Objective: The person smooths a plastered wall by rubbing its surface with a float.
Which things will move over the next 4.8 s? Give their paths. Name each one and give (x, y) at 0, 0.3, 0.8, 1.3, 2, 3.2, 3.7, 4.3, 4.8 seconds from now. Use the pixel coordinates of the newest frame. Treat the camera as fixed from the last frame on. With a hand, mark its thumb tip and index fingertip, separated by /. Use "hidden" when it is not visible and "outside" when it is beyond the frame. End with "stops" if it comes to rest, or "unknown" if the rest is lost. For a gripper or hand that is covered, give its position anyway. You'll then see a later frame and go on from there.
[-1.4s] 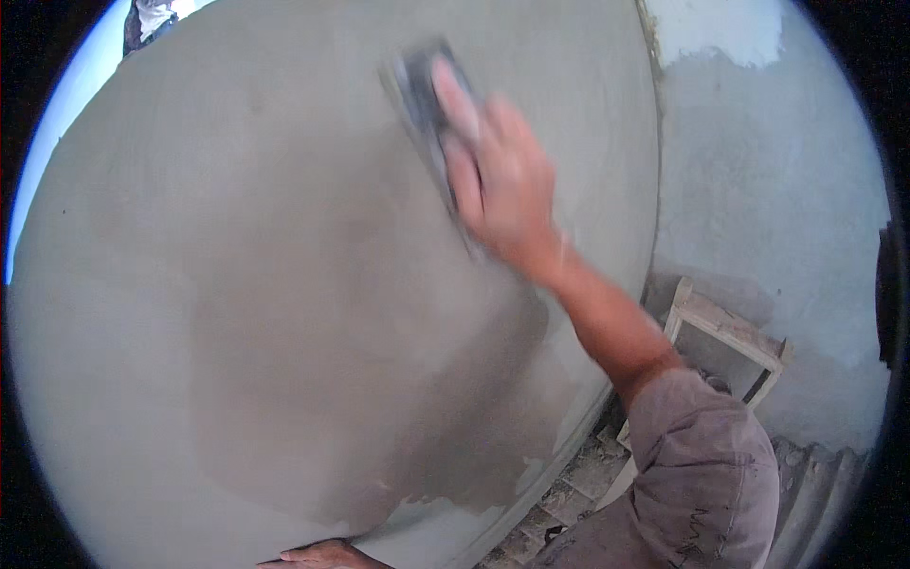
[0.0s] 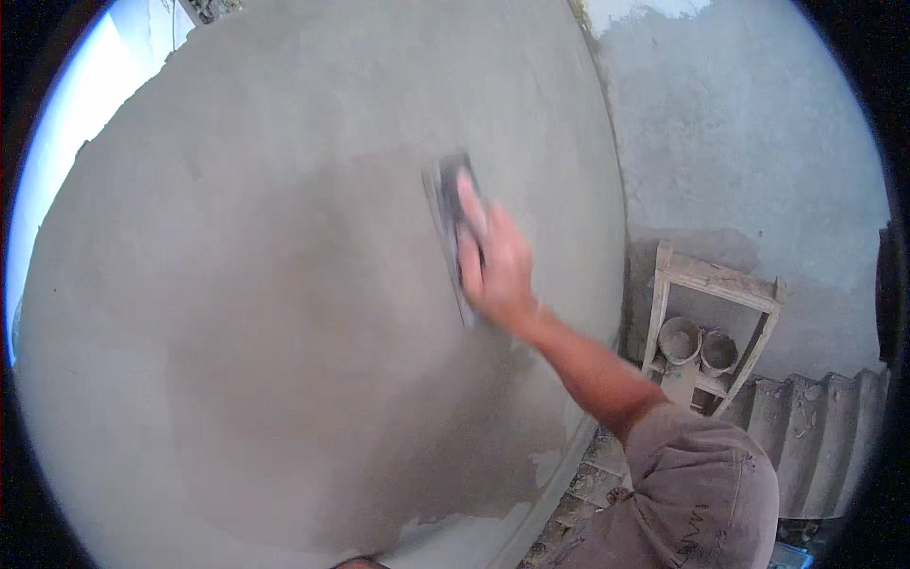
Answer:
gray rectangular plastering float: (459, 235) (480, 130) (457, 166) (461, 242) (498, 334) (396, 279) (391, 337) (391, 362) (411, 433)
right hand: (480, 220)/(478, 169) (480, 144)/(485, 104) (464, 200)/(465, 152) (474, 255)/(483, 207) (499, 324)/(507, 288) (390, 276)/(394, 213) (391, 334)/(393, 280) (389, 352)/(381, 307) (414, 422)/(407, 393)

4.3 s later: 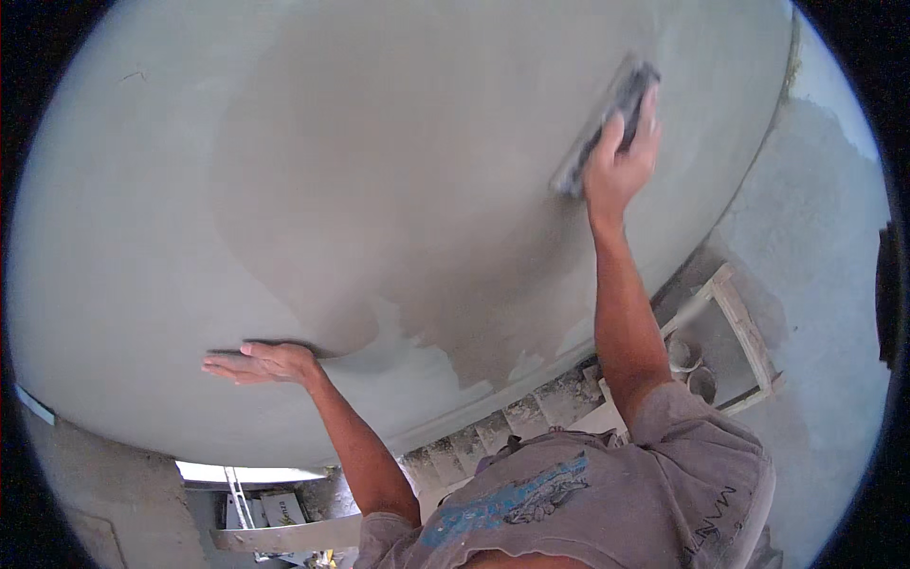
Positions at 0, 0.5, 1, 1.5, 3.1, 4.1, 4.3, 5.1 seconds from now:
gray rectangular plastering float: (609, 129) (563, 200) (528, 230) (497, 237) (453, 270) (468, 220) (531, 231) (450, 282)
right hand: (611, 123)/(641, 90) (567, 194)/(595, 162) (532, 240)/(542, 208) (496, 256)/(502, 221) (451, 283)/(456, 252) (473, 239)/(488, 201) (536, 238)/(549, 207) (455, 282)/(461, 257)

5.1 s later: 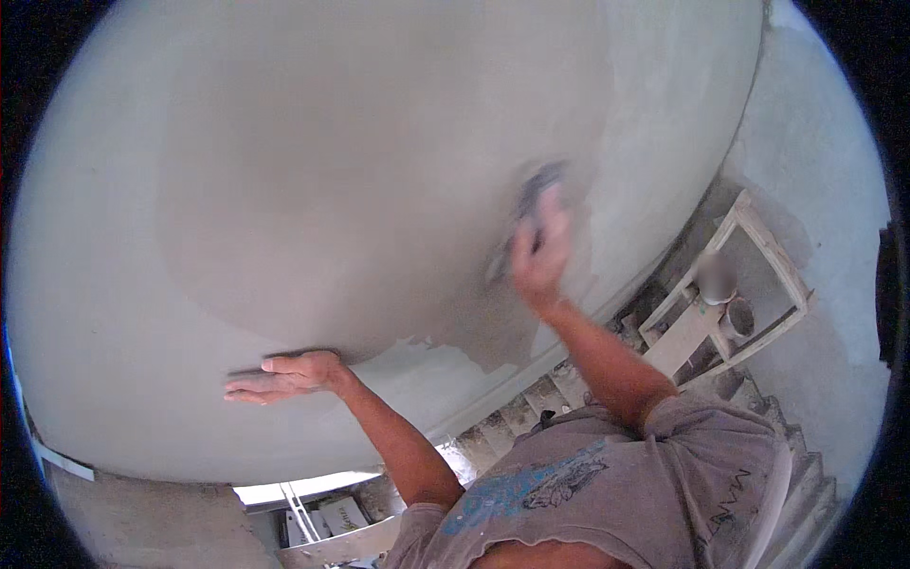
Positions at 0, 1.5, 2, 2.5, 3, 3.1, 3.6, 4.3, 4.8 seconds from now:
gray rectangular plastering float: (525, 220) (455, 76) (456, 142) (561, 169) outside (661, 24) (569, 15) (573, 80) (681, 3)
right hand: (527, 221)/(533, 193) (469, 65)/(463, 14) (476, 184)/(454, 139) (568, 169)/(591, 133) outside (675, 21)/outside (591, 32)/outside (587, 104)/(582, 60) outside

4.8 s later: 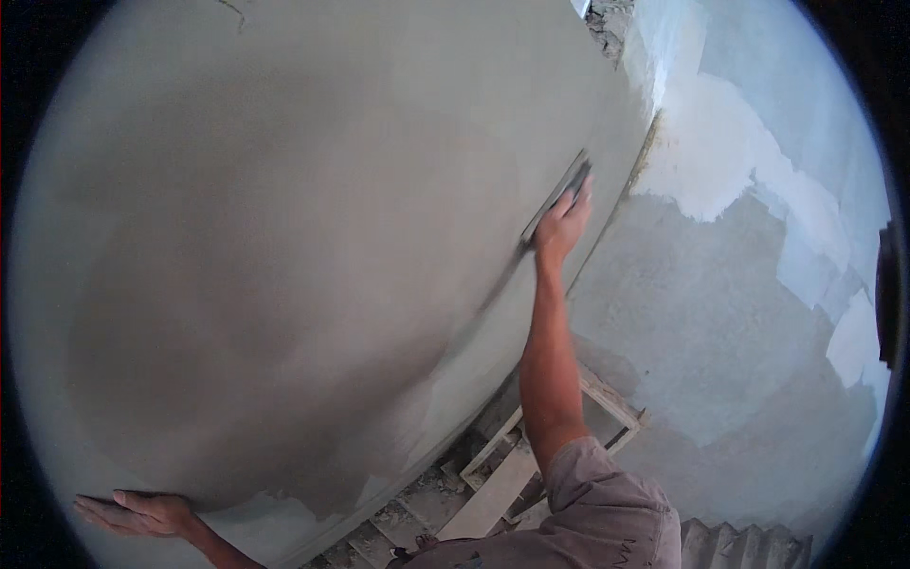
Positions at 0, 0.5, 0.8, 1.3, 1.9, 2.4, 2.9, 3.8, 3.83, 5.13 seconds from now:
gray rectangular plastering float: (559, 198) (586, 128) (546, 210) (585, 185) (580, 157) (307, 248) (502, 260) (469, 230) (429, 224) (128, 103)
right hand: (569, 189)/(592, 172) (592, 124)/(608, 109) (552, 207)/(578, 185) (596, 171)/(612, 164) (591, 148)/(608, 134) (338, 291)/(291, 257) (518, 251)/(547, 231) (470, 240)/(483, 200) (434, 246)/(436, 203) (189, 156)/(113, 83)

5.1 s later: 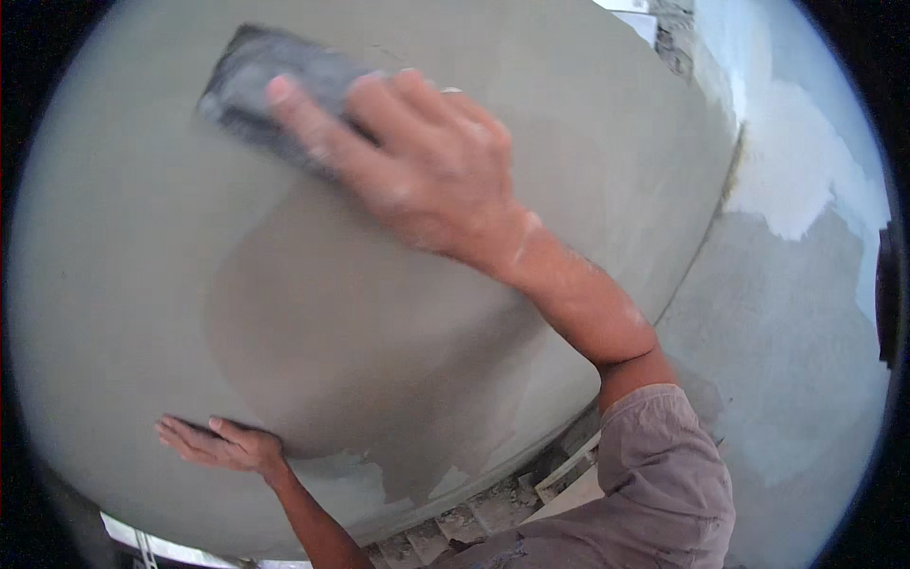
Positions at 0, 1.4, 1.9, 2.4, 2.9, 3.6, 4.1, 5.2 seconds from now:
gray rectangular plastering float: (313, 111) (640, 145) (359, 219) (636, 88) (551, 255) (647, 87) (516, 258) (479, 263)
right hand: (361, 155)/(303, 95) (645, 151)/(659, 123) (411, 250)/(361, 236) (635, 94)/(642, 60) (556, 269)/(569, 240) (647, 90)/(657, 62) (520, 276)/(527, 247) (500, 282)/(486, 260)

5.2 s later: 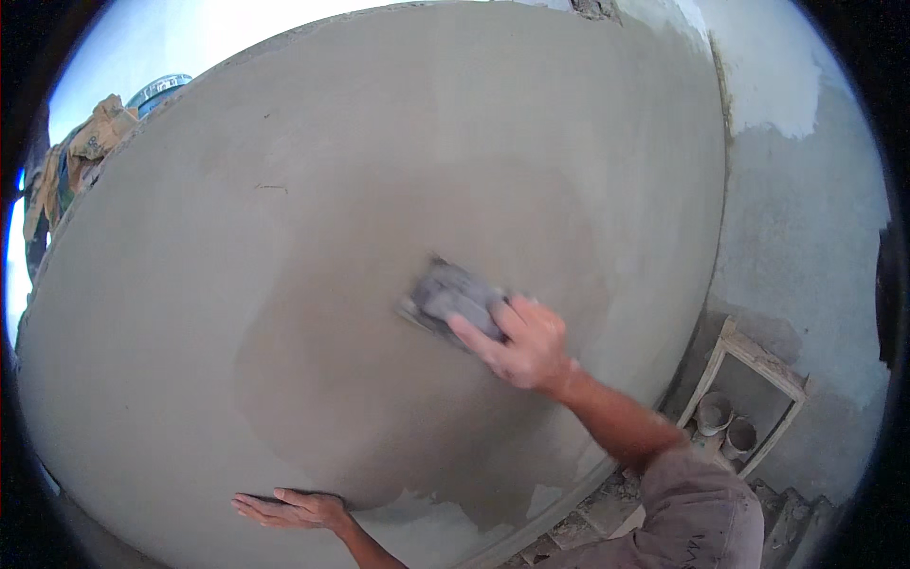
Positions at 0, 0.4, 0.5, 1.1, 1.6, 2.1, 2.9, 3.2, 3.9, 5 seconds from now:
gray rectangular plastering float: (465, 306) (610, 67) (638, 119) (575, 60) (424, 278) (452, 76) (107, 263) (479, 97) (289, 231) (487, 42)
right hand: (494, 315)/(466, 302) (613, 59)/(617, 39) (644, 106)/(652, 91) (577, 56)/(577, 26) (457, 297)/(417, 281) (464, 86)/(439, 48) (126, 277)/(89, 280) (493, 96)/(478, 54) (337, 264)/(289, 239) (493, 30)/outside

